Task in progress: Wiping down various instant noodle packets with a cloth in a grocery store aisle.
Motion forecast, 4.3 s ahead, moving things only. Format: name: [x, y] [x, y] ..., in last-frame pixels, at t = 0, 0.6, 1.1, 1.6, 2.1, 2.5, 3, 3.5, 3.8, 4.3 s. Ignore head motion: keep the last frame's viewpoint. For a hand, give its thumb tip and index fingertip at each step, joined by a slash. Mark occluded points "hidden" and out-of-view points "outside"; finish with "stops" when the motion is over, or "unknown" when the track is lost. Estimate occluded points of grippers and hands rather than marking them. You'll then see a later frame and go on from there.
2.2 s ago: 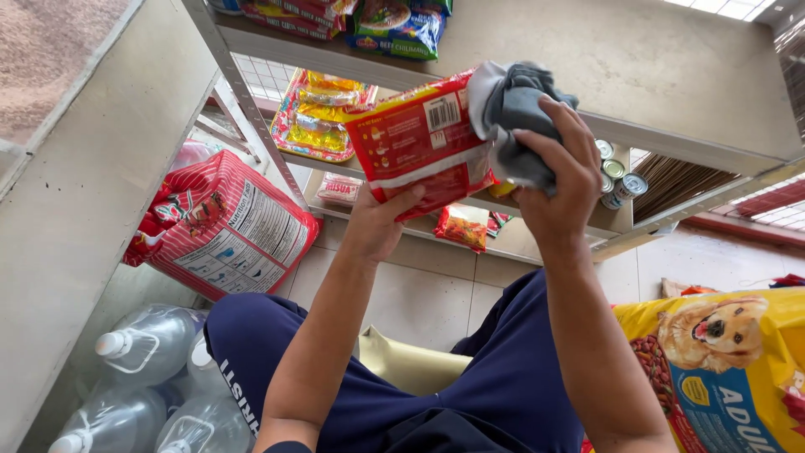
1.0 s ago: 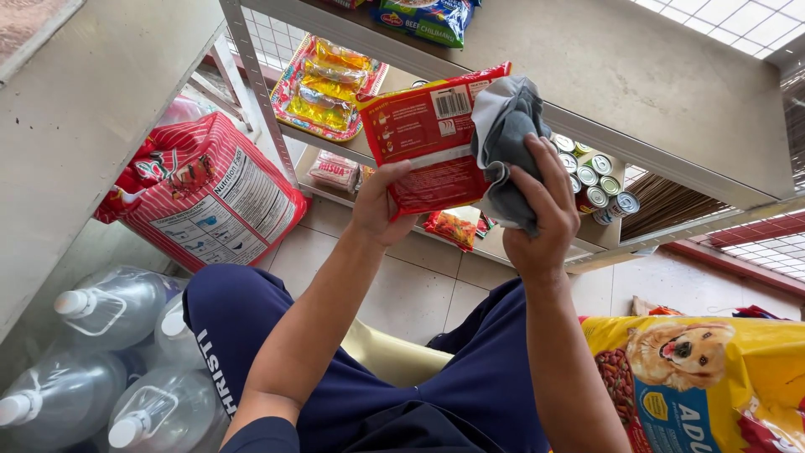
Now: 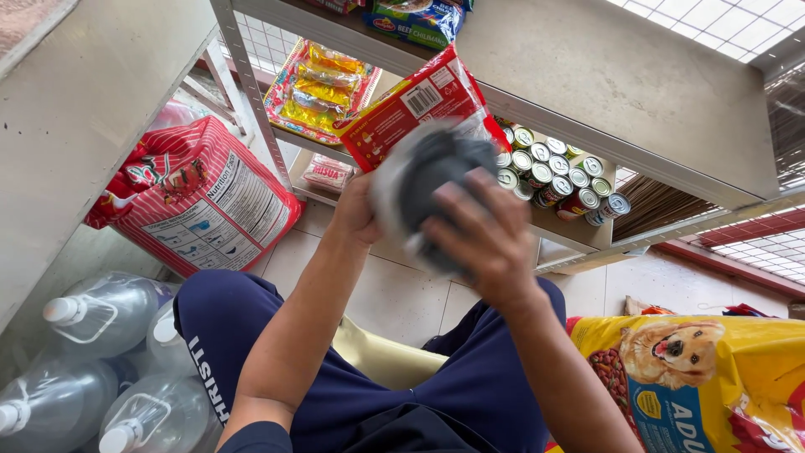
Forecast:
gray and white cloth: [434, 189] [446, 177] [479, 156] [518, 126] [530, 74] [556, 104] [530, 155] [454, 156] [531, 111] [444, 211]
large red and yellow noodle packet: [421, 120] [418, 113] [414, 131] [417, 136] [436, 160] [437, 158] [423, 150] [398, 144] [419, 150] [515, 212]
left hand: [400, 165]/[402, 144] [384, 169]/[389, 146] [386, 162]/[394, 142] [388, 167]/[393, 137] [401, 183]/[406, 154] [400, 178]/[408, 151] [406, 171]/[410, 148] [407, 172]/[411, 151] [406, 167]/[407, 146] [505, 267]/[526, 215]
right hand: [458, 232]/[432, 224] [464, 208]/[450, 204] [507, 192]/[483, 180] [538, 170]/[512, 148] [540, 123]/[520, 90] [553, 156]/[549, 117] [540, 228]/[522, 176] [488, 194]/[455, 178] [544, 153]/[530, 111] [504, 231]/[508, 221]

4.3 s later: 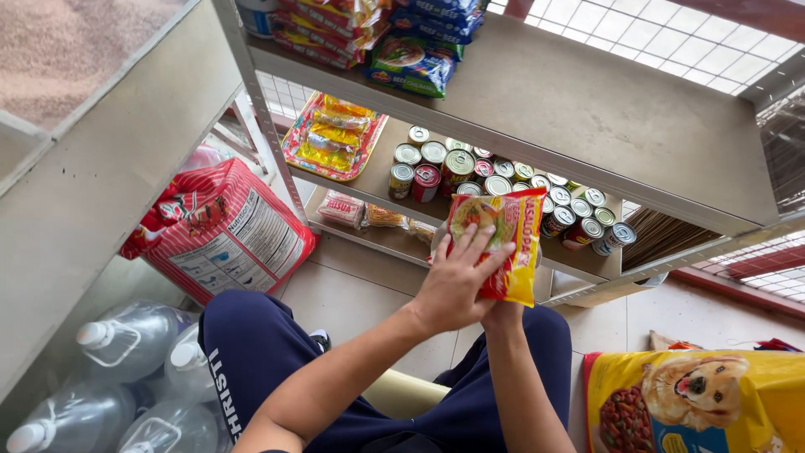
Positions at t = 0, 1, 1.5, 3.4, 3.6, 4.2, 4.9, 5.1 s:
gray and white cloth: [440, 242] [528, 256] [506, 272] [471, 280] [458, 286] [494, 278] [517, 275] [518, 275]
large red and yellow noodle packet: [497, 242] [494, 273] [483, 68] outside outside stops
left hand: [495, 295]/[512, 244] [469, 279]/[461, 264] [439, 94]/[436, 92] outside [521, 41]/[520, 1] outside unknown
right hand: [499, 261]/[503, 251] [532, 294]/[533, 288] [524, 281]/[516, 273] [482, 287]/[477, 285] [469, 292]/[465, 289] [494, 295]/[503, 280] [518, 293]/[520, 276] [520, 291]/[519, 275]

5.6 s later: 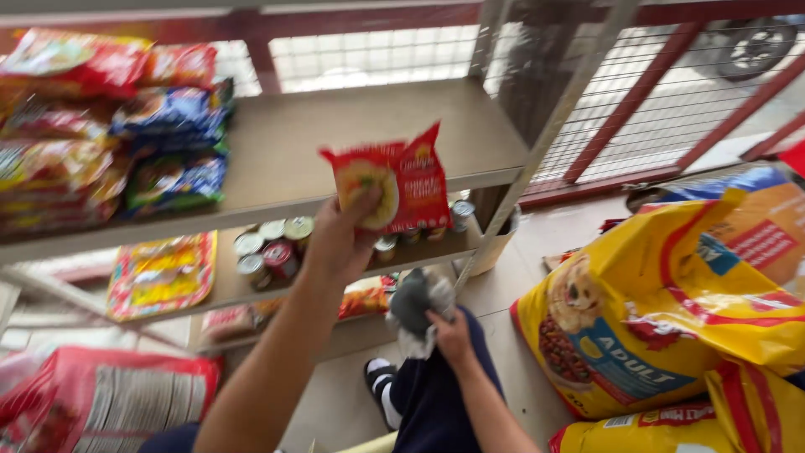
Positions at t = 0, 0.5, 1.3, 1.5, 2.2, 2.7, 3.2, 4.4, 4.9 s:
gray and white cloth: [420, 310] [434, 286] [294, 275] [306, 254] [269, 326] [284, 315] [310, 289] [322, 281] [340, 267]
small red noodle packet: [390, 184] [325, 279] [292, 302] [286, 299] [314, 251] [310, 252] [276, 309] [258, 307] [258, 307]
left hand: [371, 191]/[372, 181] [311, 288]/[313, 277] [263, 294]/[285, 281] [250, 293]/[274, 283] [267, 294]/[288, 286] [252, 299]/[286, 283] [237, 294]/[269, 276] [200, 301]/[239, 284] [197, 301]/[239, 283]
right hand: [429, 318]/[427, 308] [450, 279]/[451, 268] [325, 306]/[288, 290] [338, 282]/[303, 273] [290, 348]/[277, 324] [315, 352]/[292, 324] [337, 328]/[322, 306] [341, 308]/[329, 307] [351, 295]/[332, 293]

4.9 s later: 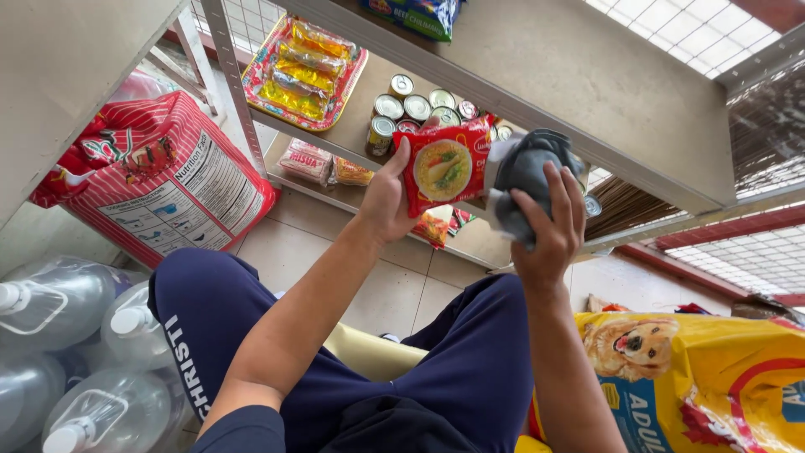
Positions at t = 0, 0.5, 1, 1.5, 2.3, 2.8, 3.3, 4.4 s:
gray and white cloth: [533, 179] [525, 183] [464, 178] [466, 177] [466, 194] [511, 157] [534, 169] [508, 162]
small red noodle packet: [448, 165] [445, 163] [426, 220] [426, 209] [418, 174] [457, 185] [455, 192] [447, 180]
left hand: [404, 121]/[445, 131] [402, 119]/[444, 130] [432, 154]/[452, 158] [430, 151]/[455, 142] [405, 135]/[440, 153] [423, 139]/[460, 148] [424, 143]/[460, 145] [409, 127]/[450, 136]
right hand: [522, 211]/[504, 198] [513, 219]/[495, 205] [498, 222]/[468, 192] [501, 228]/[470, 190] [492, 231]/[471, 205] [524, 202]/[504, 168] [535, 206]/[514, 170] [519, 201]/[506, 180]

